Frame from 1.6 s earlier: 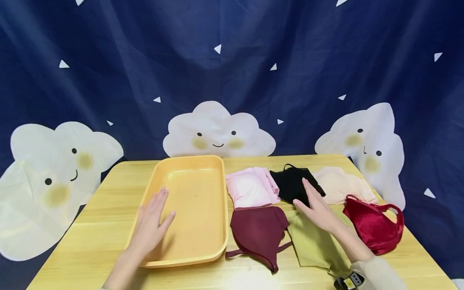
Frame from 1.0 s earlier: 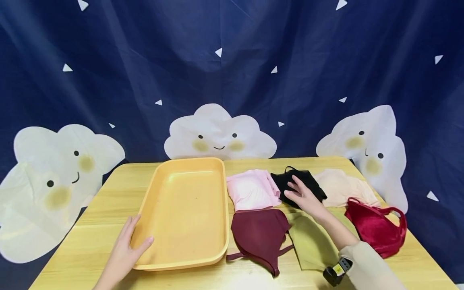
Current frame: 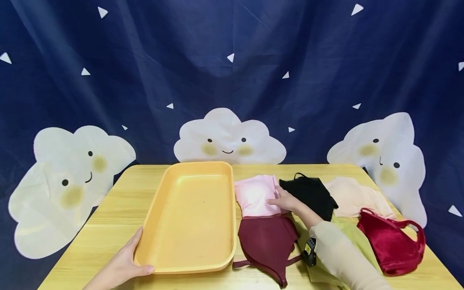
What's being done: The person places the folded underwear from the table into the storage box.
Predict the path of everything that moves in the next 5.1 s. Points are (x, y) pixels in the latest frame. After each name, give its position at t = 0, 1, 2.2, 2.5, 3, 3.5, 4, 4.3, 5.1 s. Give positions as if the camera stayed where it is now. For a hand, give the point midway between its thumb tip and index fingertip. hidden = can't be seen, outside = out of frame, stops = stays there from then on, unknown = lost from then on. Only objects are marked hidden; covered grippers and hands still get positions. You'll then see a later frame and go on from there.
pink folded underwear: (257, 196) (254, 195) (254, 198) (254, 195) (253, 194) (256, 182) (234, 173) (216, 186) (208, 188)
right hand: (271, 194) (269, 191) (267, 189) (261, 183) (253, 185) (260, 171) (244, 160) (224, 172) (212, 177)

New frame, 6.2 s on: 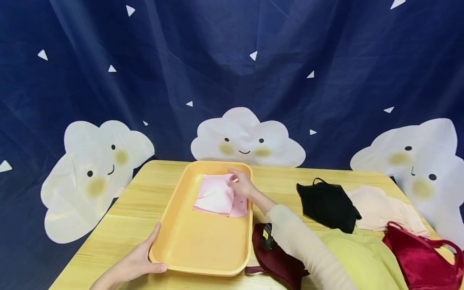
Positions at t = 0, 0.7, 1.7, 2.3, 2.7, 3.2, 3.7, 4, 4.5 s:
right hand: (226, 177) (248, 176) (290, 182) (311, 187) (330, 190) (341, 194) (341, 198) stops

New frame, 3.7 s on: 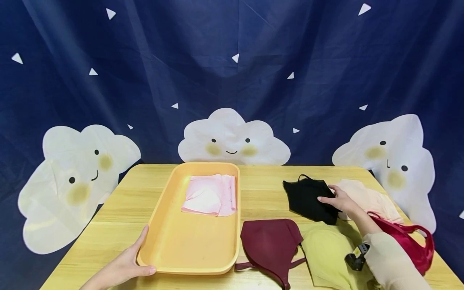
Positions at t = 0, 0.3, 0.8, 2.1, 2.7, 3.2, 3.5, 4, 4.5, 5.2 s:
black folded underwear: (311, 199) (309, 199) (309, 199) (304, 190) (291, 183) (275, 182) (267, 181) (255, 179) (240, 179) (221, 181)
right hand: (324, 193) (321, 193) (324, 194) (308, 180) (297, 173) (281, 172) (275, 171) (260, 169) (244, 170) (224, 172)

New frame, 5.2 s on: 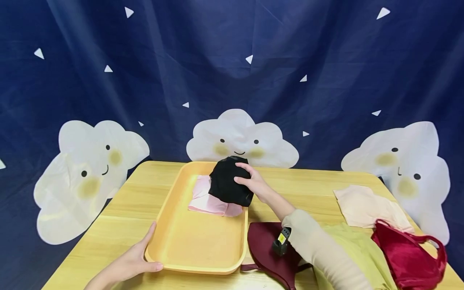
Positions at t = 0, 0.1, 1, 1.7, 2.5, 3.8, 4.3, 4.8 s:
black folded underwear: (231, 181) (230, 182) (221, 184) (218, 186) stops
right hand: (233, 172) (231, 173) (221, 175) (218, 178) (217, 182) (225, 188) (242, 182) (260, 179)

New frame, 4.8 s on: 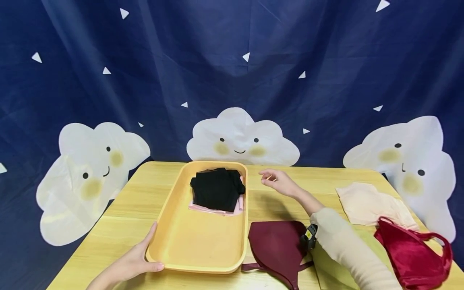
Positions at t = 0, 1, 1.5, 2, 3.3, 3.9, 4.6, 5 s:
beige folded underwear: (374, 205) (374, 205) (374, 205) (374, 205) (367, 202) (363, 204) (360, 195) (349, 186)
right hand: (259, 178) (291, 179) (313, 176) (334, 177) (375, 193) (376, 197) (367, 180) (348, 177)

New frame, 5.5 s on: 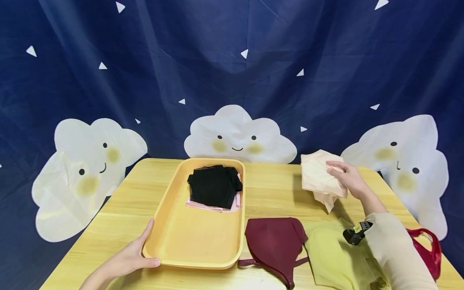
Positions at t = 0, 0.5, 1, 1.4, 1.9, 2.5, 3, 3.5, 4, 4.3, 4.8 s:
beige folded underwear: (324, 175) (309, 171) (285, 172) (275, 172) (258, 168) (242, 164) (226, 160) (219, 165) (217, 172) (217, 174) (217, 178)
right hand: (328, 166) (312, 162) (290, 163) (279, 163) (265, 158) (249, 156) (235, 151) (227, 159) (223, 167) (224, 169) (222, 172)

